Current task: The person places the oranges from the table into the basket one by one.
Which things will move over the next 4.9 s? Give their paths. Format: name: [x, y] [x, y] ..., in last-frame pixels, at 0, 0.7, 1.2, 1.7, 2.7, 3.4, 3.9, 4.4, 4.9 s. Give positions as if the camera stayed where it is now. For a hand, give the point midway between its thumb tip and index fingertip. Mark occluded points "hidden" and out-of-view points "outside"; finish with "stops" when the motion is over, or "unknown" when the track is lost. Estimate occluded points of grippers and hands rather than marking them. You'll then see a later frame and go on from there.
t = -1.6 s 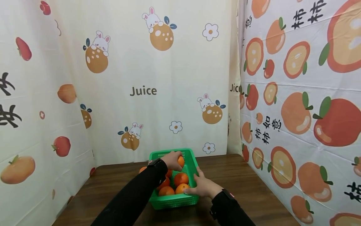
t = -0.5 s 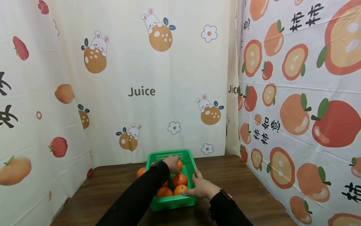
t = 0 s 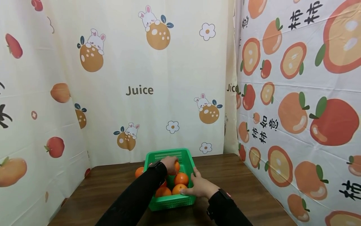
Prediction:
orange: [175, 167] [173, 171] [171, 175] stops
left hand: [177, 169] [174, 172] [172, 179] [171, 181] [172, 173] [160, 166] [148, 170] [143, 169] [140, 177]

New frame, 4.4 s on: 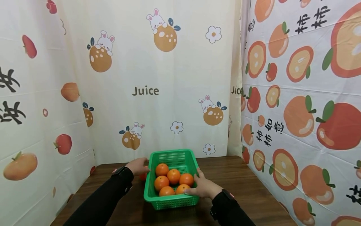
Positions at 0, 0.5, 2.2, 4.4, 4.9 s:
left hand: [147, 168] [145, 175] [146, 180] unknown

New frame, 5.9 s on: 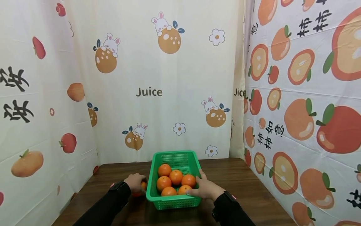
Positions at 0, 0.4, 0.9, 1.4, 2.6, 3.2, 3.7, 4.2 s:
orange: [141, 187] [142, 188] [142, 188] [143, 185] [161, 157] [164, 159] [164, 159] [166, 167]
left hand: [145, 191] [147, 192] [145, 194] [145, 189] [165, 161] [168, 164] [167, 161] [165, 168]

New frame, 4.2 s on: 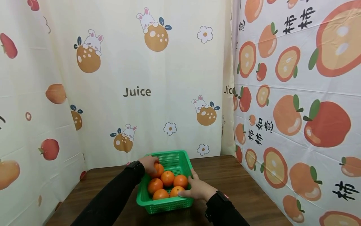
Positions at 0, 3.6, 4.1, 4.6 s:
orange: [158, 169] [167, 167] stops

